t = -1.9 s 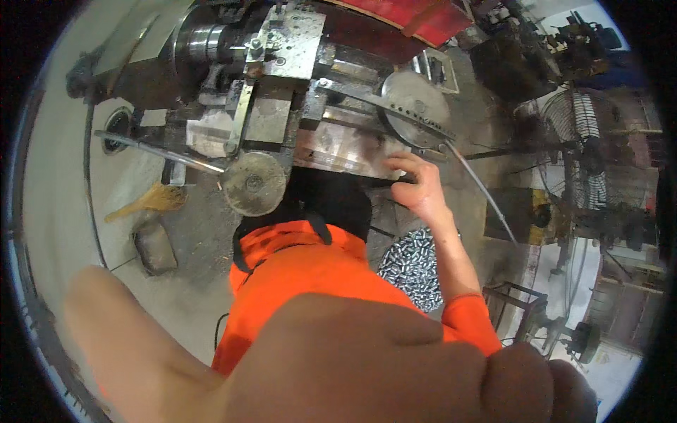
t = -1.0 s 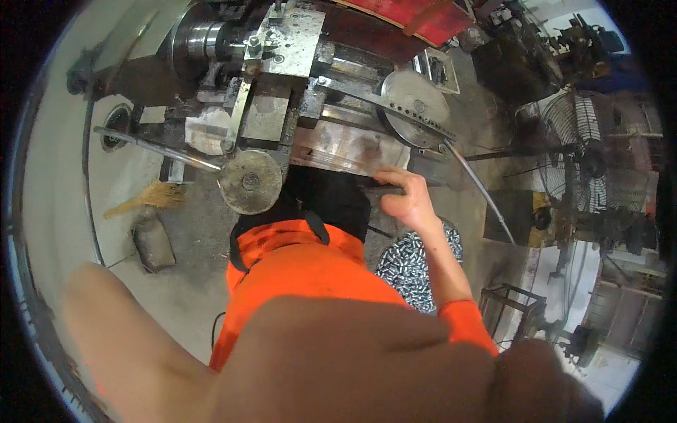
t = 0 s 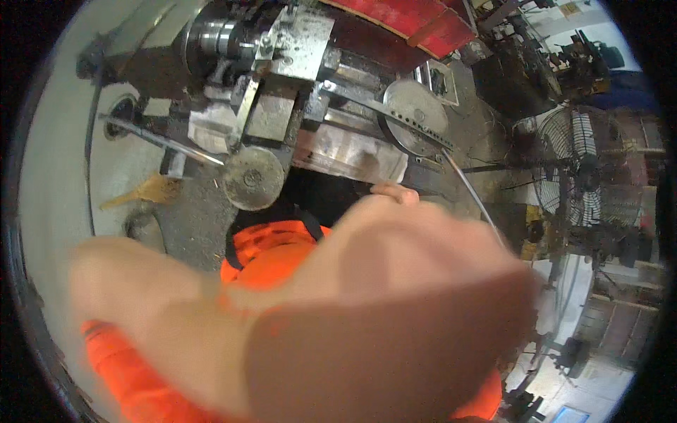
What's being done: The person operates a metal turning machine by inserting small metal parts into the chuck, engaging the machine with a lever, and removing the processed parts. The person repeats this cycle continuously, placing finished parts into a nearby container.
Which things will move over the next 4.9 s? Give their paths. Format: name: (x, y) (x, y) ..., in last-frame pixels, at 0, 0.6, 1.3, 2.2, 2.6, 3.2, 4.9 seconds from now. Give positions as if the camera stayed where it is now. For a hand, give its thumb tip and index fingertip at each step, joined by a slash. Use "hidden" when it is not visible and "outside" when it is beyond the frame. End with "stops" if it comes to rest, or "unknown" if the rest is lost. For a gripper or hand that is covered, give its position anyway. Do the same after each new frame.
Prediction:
small cylindrical metal part: hidden hidden (418, 229) (312, 151) (296, 134) (252, 48) (241, 53)
left hand: (442, 345)/(449, 328) (233, 256)/(236, 247) (248, 246)/(253, 239) (307, 153)/(293, 156) (286, 136)/(279, 149) (123, 139)/(124, 126) (155, 169)/(152, 165)
right hand: (381, 208)/(374, 189) (427, 237)/(428, 231) (417, 232)/(420, 227) (322, 194)/(304, 162) (301, 177)/(286, 149) (257, 72)/(250, 60) (449, 168)/(454, 148)

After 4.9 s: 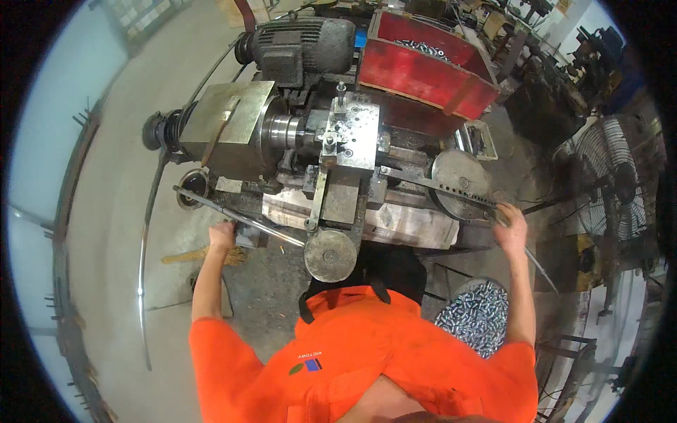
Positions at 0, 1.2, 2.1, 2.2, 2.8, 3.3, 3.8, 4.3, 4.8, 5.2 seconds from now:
steel feed lever on large disc: (528, 253) (464, 273) (528, 247) stops
long steel chuck clamping lever: (143, 259) (143, 259) (143, 259) (143, 259) (143, 259) (149, 266) (173, 268) (179, 235) stops
left hand: (232, 234)/(228, 230) (209, 194)/(210, 198) (246, 229)/(234, 230) (248, 228)/(238, 233) (241, 244)/(234, 237) (147, 260)/(153, 273) (185, 274)/(179, 285) (228, 229)/(224, 218) (264, 196)/(259, 197) (262, 195)/(256, 196)
right hand: (497, 226)/(500, 206) (452, 318)/(450, 312) (466, 282)/(477, 263) (464, 281)/(472, 265) (451, 210)/(448, 189) (304, 143)/(305, 137) (334, 133)/(338, 127) (452, 167)/(445, 146) (474, 300)/(476, 294) (465, 305)/(467, 297)

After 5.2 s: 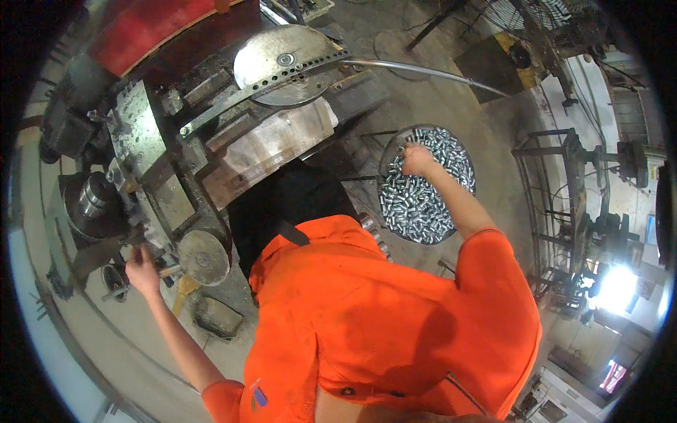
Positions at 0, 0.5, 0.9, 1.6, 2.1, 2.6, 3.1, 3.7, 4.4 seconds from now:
steel feed lever on large disc: (428, 71) (428, 71) (428, 71) (428, 71) (428, 71) (428, 71) (428, 71) (428, 71) (397, 108)
steel cross-slide lever on small disc: (159, 275) (159, 275) (159, 275) (159, 275) (159, 275) (159, 275) (159, 275) (159, 275) (145, 283)
long steel chuck clamping lever: (122, 338) (122, 338) (122, 338) (122, 338) (122, 338) (157, 368) (132, 370) (139, 375) (139, 375)
sliding steel tool block: (137, 129) (137, 129) (137, 129) (137, 129) (137, 129) (137, 129) (137, 129) (137, 129) (125, 145)
small cylindrical metal part: hidden (392, 136) (219, 195) (169, 218) hidden hidden hidden (105, 183) (105, 183)
left hand: (144, 244)/(143, 247) (142, 249)/(142, 246) (205, 218)/(203, 214) (156, 249)/(168, 247) (161, 369)/(149, 365) (177, 357)/(179, 362) (153, 378)/(150, 378) (170, 277)/(166, 274) (123, 280)/(129, 277)
right hand: (407, 166)/(405, 156) (395, 149)/(389, 136) (253, 231)/(223, 217) (184, 246)/(164, 248) (125, 174)/(124, 170) (120, 183)/(118, 180) (120, 181)/(119, 175) (248, 86)/(224, 73) (424, 138)/(428, 125)

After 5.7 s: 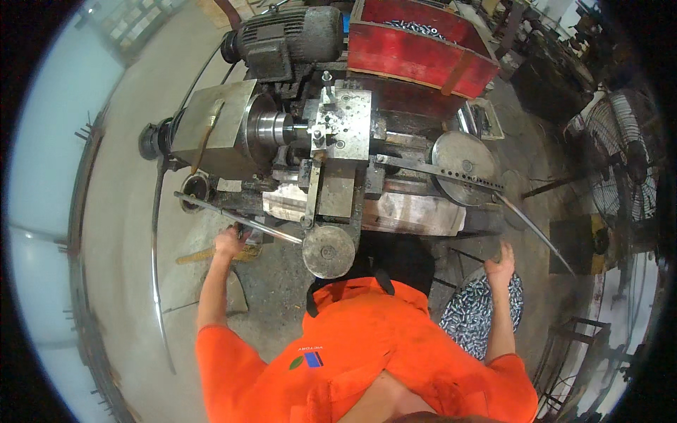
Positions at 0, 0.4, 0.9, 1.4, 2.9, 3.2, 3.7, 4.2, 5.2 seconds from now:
long steel chuck clamping lever: (153, 264) (153, 264) (153, 264) (146, 265) (188, 245) stops
left hand: (247, 232)/(234, 228) (252, 236)/(242, 233) (189, 242)/(182, 234) (150, 265)/(150, 277) (258, 208)/(254, 197) (274, 202)/(269, 199) (266, 201)/(263, 199) (271, 200)/(266, 198) (387, 230)/(376, 233)
right hand: (491, 259)/(503, 240) (470, 264)/(472, 250) (387, 155)/(372, 134) (299, 139)/(303, 131) (512, 174)/(511, 155) (490, 285)/(489, 278) (465, 294)/(467, 289) (464, 283)/(469, 282) (396, 256)/(387, 241)

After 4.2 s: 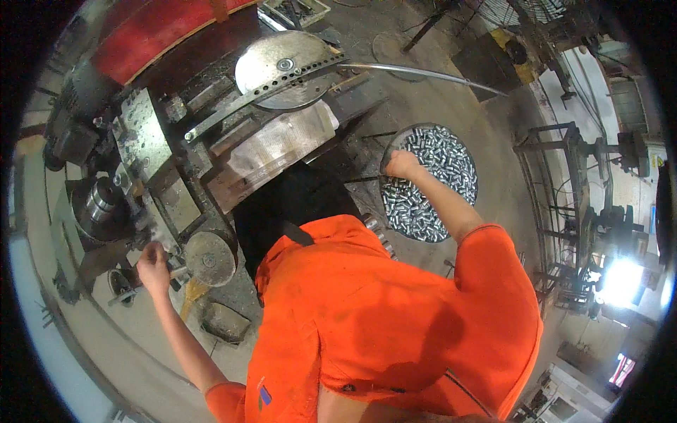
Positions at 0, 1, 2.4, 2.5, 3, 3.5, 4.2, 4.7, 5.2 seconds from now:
steel feed lever on large disc: (426, 73) (426, 73) (426, 73) (426, 73) (426, 73) (426, 73) (363, 148) (411, 84) (427, 75)
steel cross-slide lever on small disc: (171, 275) (171, 275) (171, 275) (171, 275) (171, 275) (171, 275) (156, 281) (159, 275) (166, 272)
long steel chuck clamping lever: (129, 338) (129, 338) (151, 364) (146, 369) (153, 370) stops
sliding steel tool block: (143, 134) (143, 134) (143, 134) (143, 134) (143, 134) (143, 134) (134, 148) (139, 141) (137, 137)
small cylindrical metal part: hidden (226, 195) hidden hidden (134, 166) stops
left hand: (158, 244)/(156, 245) (223, 209)/(226, 214) (174, 377)/(170, 376) (162, 381)/(159, 379) (181, 280)/(177, 282) (157, 286)/(152, 287) (132, 283)/(135, 281) (133, 278)/(140, 274) (180, 269)/(174, 277)
right hand: (388, 168)/(394, 164) (250, 225)/(231, 219) (132, 181)/(132, 175) (130, 182)/(132, 175) (194, 144)/(170, 137) (437, 88)/(436, 69) (394, 194)/(387, 190) (435, 100)/(441, 87) (400, 129)/(400, 103)

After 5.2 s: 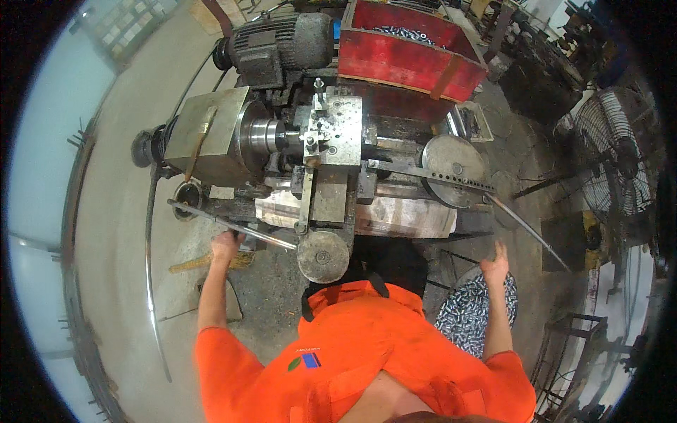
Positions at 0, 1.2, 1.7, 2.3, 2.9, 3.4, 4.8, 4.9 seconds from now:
long steel chuck clamping lever: (148, 275) (154, 271) (160, 276) (171, 271) (164, 236) stops
small cylindrical metal part: (291, 135) hidden hidden (363, 49) hidden hidden hidden hidden
left hand: (244, 236)/(231, 236) (162, 284)/(151, 282) (167, 280)/(162, 283) (180, 279)/(169, 278) (266, 215)/(262, 208) (263, 209)/(261, 207) (366, 225)/(353, 231) (365, 225)/(352, 230)
right hand: (486, 260)/(498, 241) (300, 148)/(301, 144) (295, 153)/(296, 145) (362, 82)/(353, 61) (500, 257)/(503, 244) (466, 295)/(466, 286) (379, 255)/(364, 239) (380, 253)/(364, 238)

